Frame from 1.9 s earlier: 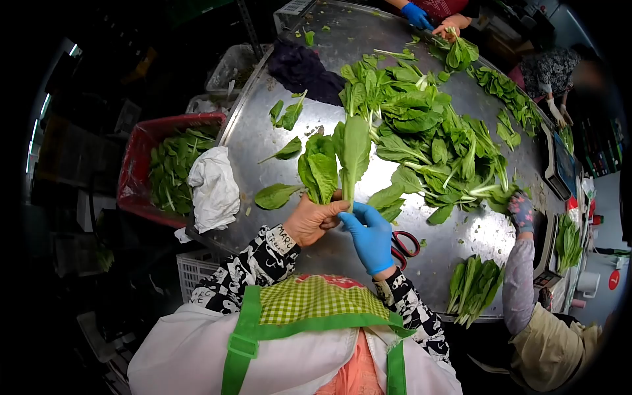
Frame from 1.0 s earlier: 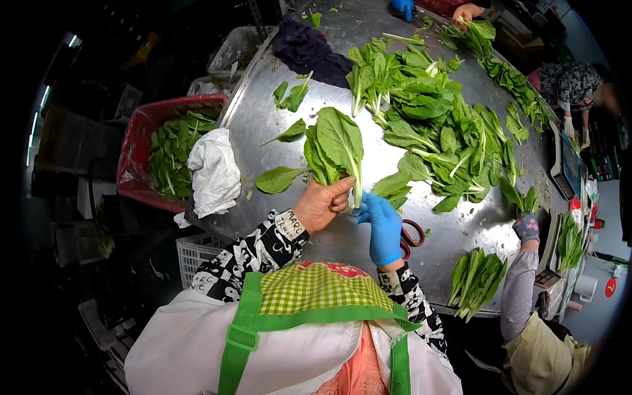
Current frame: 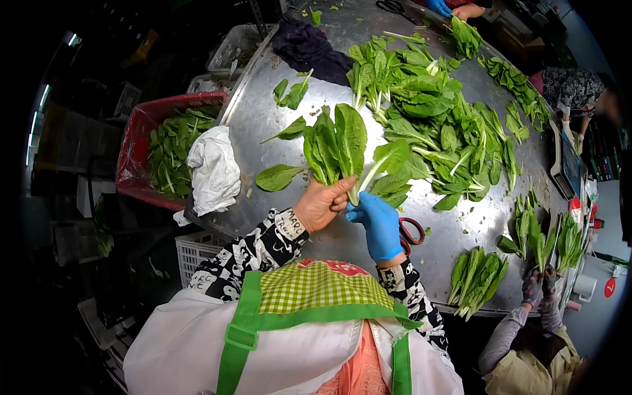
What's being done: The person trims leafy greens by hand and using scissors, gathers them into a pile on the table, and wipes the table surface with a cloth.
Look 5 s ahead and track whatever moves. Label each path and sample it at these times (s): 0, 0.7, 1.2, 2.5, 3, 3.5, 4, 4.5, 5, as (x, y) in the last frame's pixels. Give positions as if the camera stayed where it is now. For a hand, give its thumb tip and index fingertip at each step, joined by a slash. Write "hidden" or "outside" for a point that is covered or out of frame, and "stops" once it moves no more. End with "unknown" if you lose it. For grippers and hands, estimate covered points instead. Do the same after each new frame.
bunch of leafy greens: (334, 151) (303, 137) (369, 175) (314, 138) (326, 141) (319, 141) (309, 136) (314, 144) (314, 147)
small leafy stalk: (393, 190) (393, 190) (388, 204) (354, 132) (345, 131) (339, 126) (328, 120) hidden hidden
bok choy plant: hidden hidden hidden (408, 133) (408, 133) (408, 133) (403, 131) (382, 138) (359, 149)
left hand: (352, 178)/(349, 173) (334, 167)/(337, 157) (363, 202)/(357, 185) (349, 172)/(347, 158) (334, 157)/(354, 161) (337, 159)/(345, 156) (327, 156)/(335, 152) (351, 170)/(349, 164) (347, 175)/(345, 168)
right hand: (367, 195)/(355, 198) (338, 212)/(347, 209) (358, 217)/(350, 218) (346, 189)/(350, 180) (357, 187)/(344, 190) (380, 175)/(378, 181) (420, 151)/(426, 143) (371, 177)/(364, 175) (354, 186)/(351, 191)

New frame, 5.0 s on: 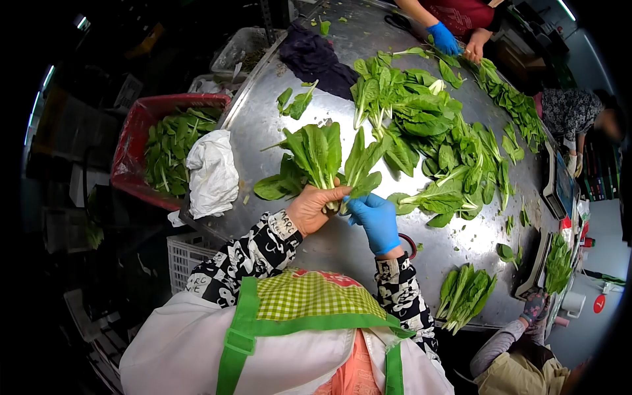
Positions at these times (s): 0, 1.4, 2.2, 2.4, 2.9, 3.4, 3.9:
red-handled scissors: (407, 245) (407, 245) (407, 245) (385, 244) (381, 246) (365, 223) (358, 222)
bunch of leafy greens: (316, 160) (308, 150) (295, 146) (298, 149) (304, 157) (311, 162) (309, 161)
bok choy plant: (360, 166) (344, 152) (324, 143) (327, 148) (333, 152) (338, 158) (333, 153)
left hand: (346, 189)/(344, 182) (341, 181)/(337, 166) (330, 167)/(322, 162) (333, 169)/(325, 163) (343, 177)/(338, 169) (347, 178)/(343, 173) (338, 164)/(345, 164)
right hand: (352, 201)/(349, 205) (348, 192)/(341, 196) (373, 236)/(393, 215) (391, 261)/(408, 237) (362, 257)/(378, 222) (358, 231)/(371, 203) (355, 238)/(368, 207)

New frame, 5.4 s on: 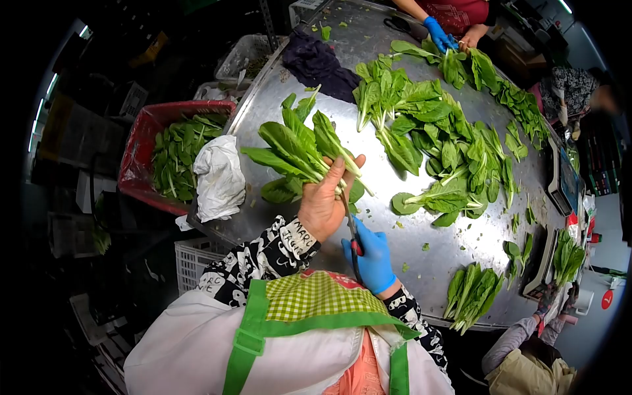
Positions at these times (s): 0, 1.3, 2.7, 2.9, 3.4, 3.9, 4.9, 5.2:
red-handled scissors: (354, 234) (357, 228) (371, 237) stops
bunch of leafy greens: (299, 154) (313, 161) (414, 221) (435, 233) (451, 279) (454, 290) stops
handful of loose leaves: (284, 189) (284, 189) (284, 189) (284, 189) (284, 189) (325, 145) (250, 126) (177, 123)
left hand: (338, 159)/(342, 155) (331, 155)/(345, 158) (396, 267)/(405, 252) (400, 283)/(404, 265) (293, 203)/(303, 166) (309, 143)/(309, 98) (253, 122)/(255, 119) (190, 123)/(164, 116)
right hand: (346, 244)/(353, 215) (355, 241)/(364, 211) (391, 242)/(412, 227) (411, 253)/(425, 246) (433, 286)/(471, 268) (336, 192)/(359, 152) (319, 192)/(337, 165) (402, 205)/(419, 189)

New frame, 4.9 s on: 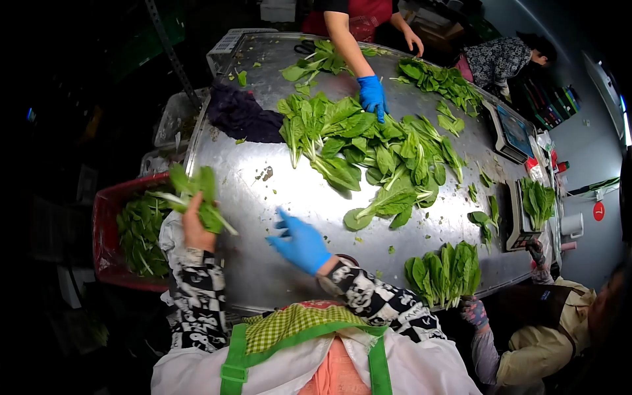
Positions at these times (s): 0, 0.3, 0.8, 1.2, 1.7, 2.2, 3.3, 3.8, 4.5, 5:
handful of loose leaves: (196, 197) (133, 210) hidden hidden hidden hidden hidden hidden hidden hidden
sprig with holey leaf: (380, 205) (391, 204) (373, 227) (371, 239) (354, 234) (306, 244) hidden (165, 212) hidden hidden
single oval leaf: hidden hidden hidden hidden hidden (370, 228) (345, 241) (359, 232) stops
bunch of bok choy: hidden hidden hidden hidden hidden hidden (408, 199) (403, 197) (383, 201) (348, 200)
left hand: (197, 192)/(198, 188) (144, 208)/(120, 205) (333, 254)/(336, 251) (355, 251)/(359, 254) (346, 252)/(351, 256) (297, 250)/(300, 233) (342, 250)/(343, 248) (145, 223)/(170, 207) (346, 258)/(350, 254) (355, 244)/(355, 242)
right hand: (273, 238)/(281, 208) (353, 221)/(365, 201) (363, 256)/(369, 242) (367, 264)/(367, 240) (354, 263)/(350, 251) (347, 265)/(347, 252) (352, 244)/(349, 232) (435, 201)/(431, 185) (390, 233)/(398, 225) (367, 248)/(369, 236)

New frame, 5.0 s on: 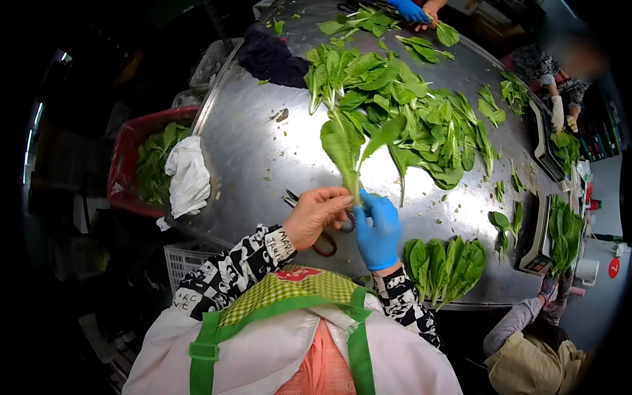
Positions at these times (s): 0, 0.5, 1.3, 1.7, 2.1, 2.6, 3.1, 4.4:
bunch of bok choy: (351, 150) (330, 155) (300, 185) (298, 183) (297, 183) (294, 177) (258, 167) (286, 179)
left hand: (344, 198)/(348, 197) (338, 184)/(337, 189) (337, 191)/(339, 190) (336, 189)/(339, 191) (339, 190)/(339, 191) (335, 187)/(338, 192) (287, 161)/(300, 172) (323, 192)/(325, 190)
right hand: (360, 208)/(365, 194) (348, 208)/(351, 196) (346, 207)/(346, 198) (338, 209)/(343, 195) (340, 209)/(344, 206) (336, 204)/(341, 210) (335, 159)/(325, 156) (428, 204)/(432, 191)

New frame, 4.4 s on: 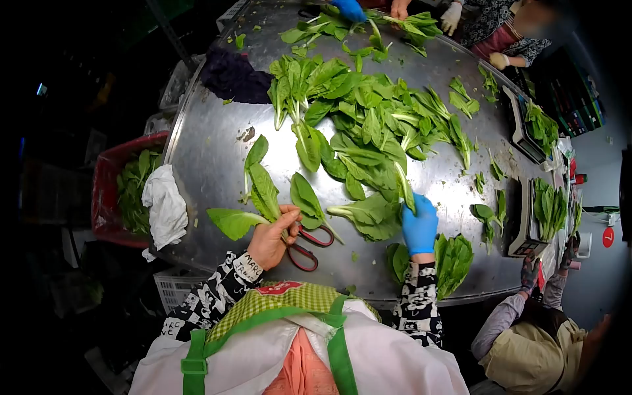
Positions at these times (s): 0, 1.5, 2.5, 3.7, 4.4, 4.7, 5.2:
bunch of bok choy: (257, 202) (262, 194) (248, 211) (254, 181) (243, 171) (221, 176) (234, 167)
left hand: (293, 212)/(297, 209) (290, 207)/(299, 207) (294, 212)/(290, 209) (278, 196)/(294, 192) (274, 195)/(275, 199) (254, 186)/(250, 190) (250, 179)/(250, 186)
right hand: (404, 208)/(407, 194) (303, 222)/(303, 219) (301, 205)/(296, 206) (319, 217)/(317, 203) (311, 197)/(301, 198) (321, 169)/(307, 171) (282, 202)/(278, 198)

